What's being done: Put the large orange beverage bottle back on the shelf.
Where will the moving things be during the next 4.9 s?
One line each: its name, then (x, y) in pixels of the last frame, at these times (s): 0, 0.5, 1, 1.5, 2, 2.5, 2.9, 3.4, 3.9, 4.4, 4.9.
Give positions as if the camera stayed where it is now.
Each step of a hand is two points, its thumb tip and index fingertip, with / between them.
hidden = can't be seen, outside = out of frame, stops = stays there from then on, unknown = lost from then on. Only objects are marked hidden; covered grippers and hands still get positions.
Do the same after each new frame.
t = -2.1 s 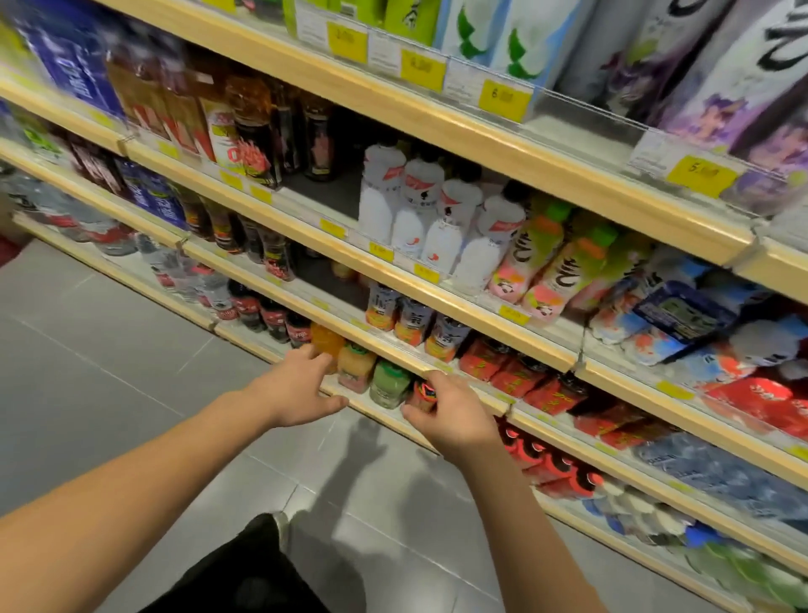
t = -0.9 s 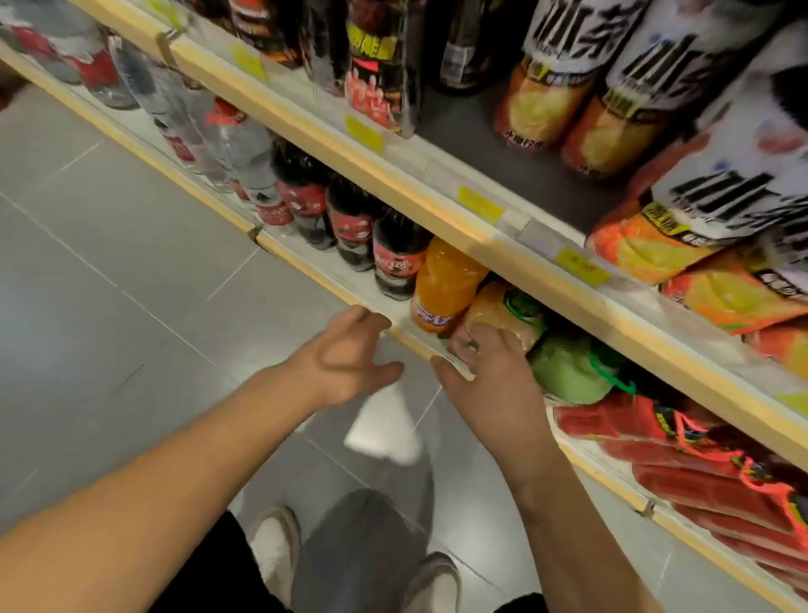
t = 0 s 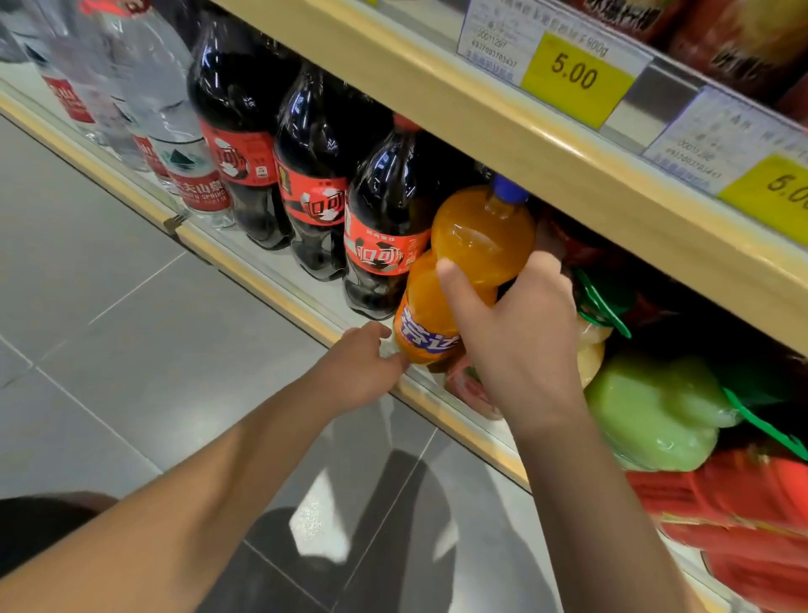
large orange Fanta bottle with blue cap: (454, 276) (445, 288) (439, 312) (464, 321) (482, 409) hidden hidden hidden hidden hidden hidden
left hand: (412, 352)/(389, 328) (386, 352)/(369, 342) (387, 355)/(373, 352) (376, 334)/(387, 354) (362, 392)/(381, 411) (254, 352)/(367, 530) unknown
right hand: (448, 257)/(502, 276) (453, 232)/(489, 239) (460, 280)/(477, 253) (533, 295)/(532, 285) (671, 365)/(642, 389) unknown

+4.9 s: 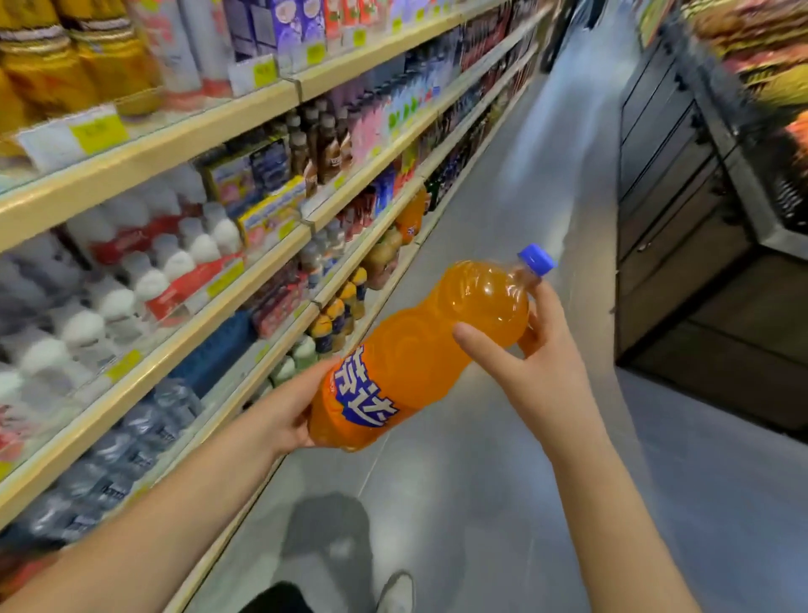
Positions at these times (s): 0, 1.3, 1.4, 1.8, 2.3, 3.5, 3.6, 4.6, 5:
large orange Fanta bottle with blue cap: (418, 356) (546, 113) (548, 109) (538, 91) (513, 75) (481, 112) (476, 126) (449, 179) (442, 182)
left hand: (356, 356)/(370, 383) (495, 154)/(496, 173) (498, 153)/(501, 169) (495, 137)/(494, 155) (473, 124)/(474, 135) (462, 161)/(465, 169) (458, 172)/(461, 179) (430, 208)/(432, 211) (428, 205)/(424, 209)
right hand: (462, 326)/(512, 261) (561, 101)/(576, 87) (560, 98)/(571, 83) (545, 83)/(551, 67) (520, 66)/(524, 49) (483, 102)/(475, 94) (478, 116)/(469, 110) (452, 177)/(446, 165) (445, 184)/(437, 171)

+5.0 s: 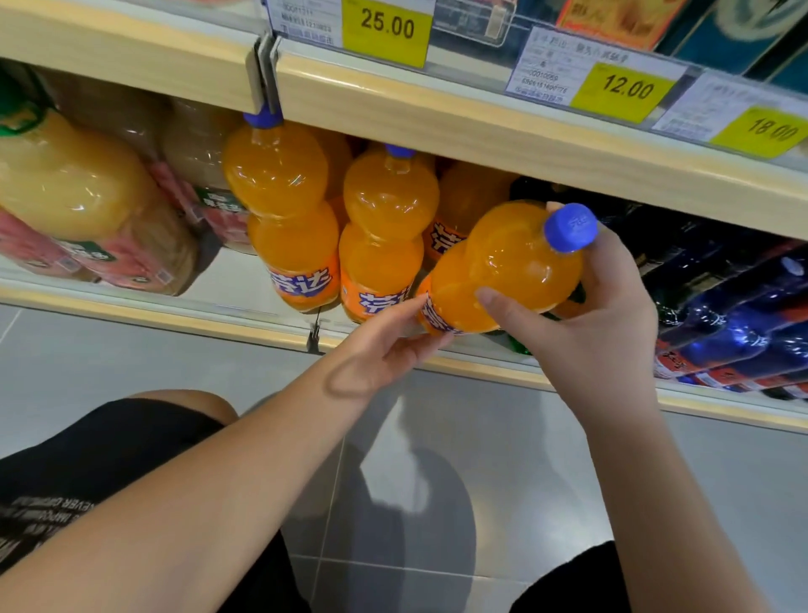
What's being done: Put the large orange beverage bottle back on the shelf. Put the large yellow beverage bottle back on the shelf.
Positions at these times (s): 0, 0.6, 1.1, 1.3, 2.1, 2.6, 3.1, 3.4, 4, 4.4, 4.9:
large orange Fanta bottle with blue cap: (492, 274) (479, 262) (476, 243) (481, 241) (485, 244) (501, 223) (501, 223) (501, 223) hidden hidden hidden
left hand: (432, 301)/(436, 300) (438, 296)/(441, 296) (431, 287)/(431, 285) (434, 286)/(433, 282) (442, 285)/(443, 286) (461, 298)/(435, 280) unknown
right hand: (488, 294)/(556, 212) (469, 274)/(527, 208) (465, 235)/(499, 218) (472, 227)/(509, 239) (489, 231)/(525, 245) (499, 291)/(540, 238) unknown

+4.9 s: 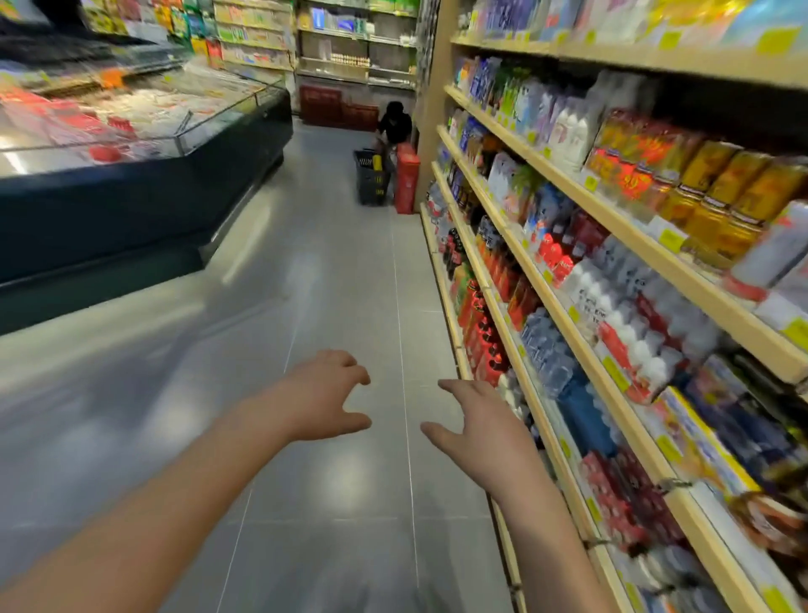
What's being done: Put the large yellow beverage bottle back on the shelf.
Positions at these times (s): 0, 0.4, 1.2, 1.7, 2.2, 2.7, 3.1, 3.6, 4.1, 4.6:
left hand: (371, 418)/(370, 375) (381, 298)/(376, 279) (378, 194)/(379, 188) (405, 172)/(407, 168) (428, 173)/(434, 173) (444, 174)/(454, 176) (443, 192)/(452, 196) (443, 245)/(450, 247) (449, 273)/(451, 275) (453, 277)/(453, 282)
right hand: (425, 418)/(439, 371) (415, 294)/(422, 270) (398, 200)/(405, 192) (423, 180)/(430, 176) (438, 181)/(449, 181) (449, 182)/(458, 184) (449, 198)/(461, 200) (449, 245)/(458, 247) (455, 265)/(465, 263) (457, 262)/(462, 264)

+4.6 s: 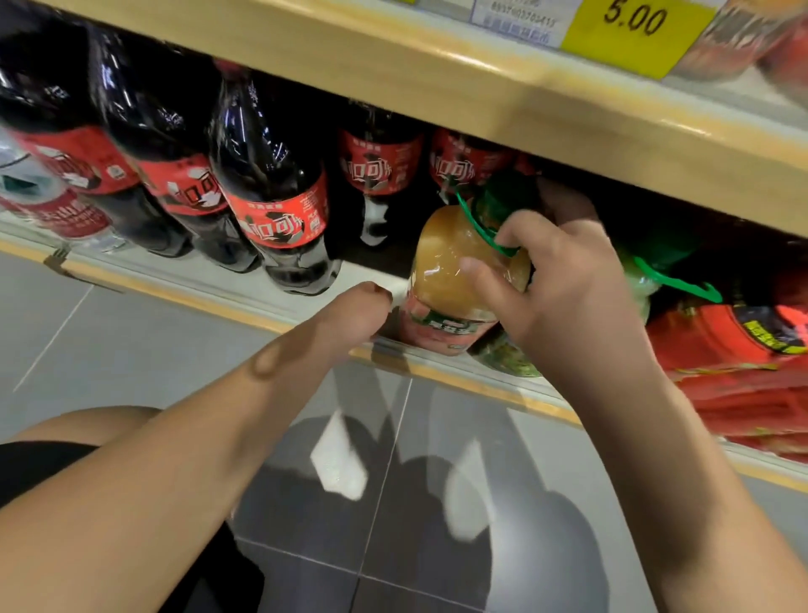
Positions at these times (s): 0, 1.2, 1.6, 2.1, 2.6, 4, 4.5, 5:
large yellow juice bottle with green cap and pink label: (460, 276) (473, 284) (470, 284) (446, 289) (535, 361) hidden hidden hidden
left hand: (385, 296)/(385, 304) (428, 283)/(438, 297) (439, 278)/(445, 301) (393, 271)/(402, 288) (324, 312)/(342, 357) unknown
right hand: (468, 265)/(497, 251) (485, 270)/(545, 232) (497, 261)/(534, 244) (506, 257)/(553, 222) unknown

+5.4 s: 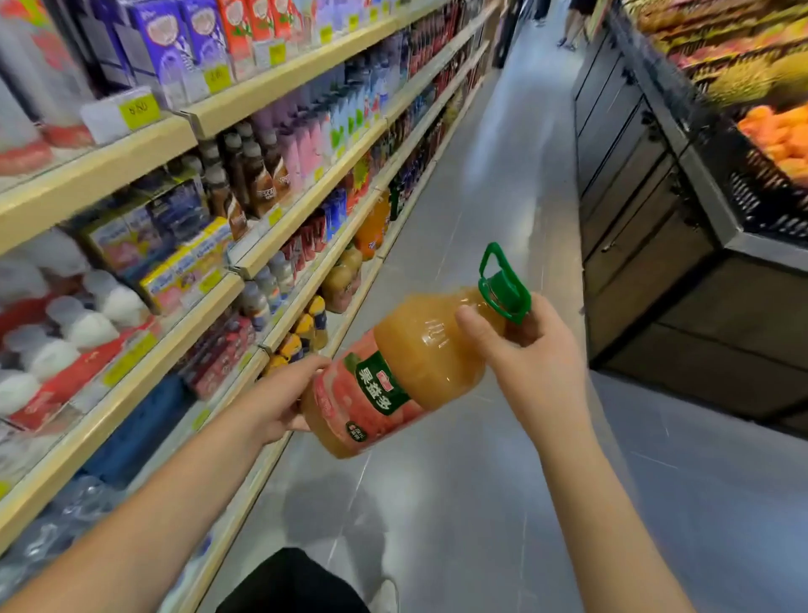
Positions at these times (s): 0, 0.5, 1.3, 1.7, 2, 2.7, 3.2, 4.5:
large yellow juice bottle with green cap and pink label: (401, 369) (449, 233) (481, 156) (459, 139) (438, 124) (404, 181) (387, 236) (370, 239)
left hand: (338, 365)/(340, 382) (398, 250)/(401, 258) (443, 181)/(446, 182) (421, 163)/(429, 169) (407, 154)/(418, 156) (392, 216)/(401, 211) (375, 268)/(381, 263) (371, 258)/(374, 258)
right hand: (466, 311)/(490, 287) (490, 175)/(500, 178) (504, 113)/(507, 111) (472, 87)/(472, 94) (442, 75)/(445, 84) (399, 150)/(396, 149) (388, 211)/(387, 208) (373, 228)/(368, 221)

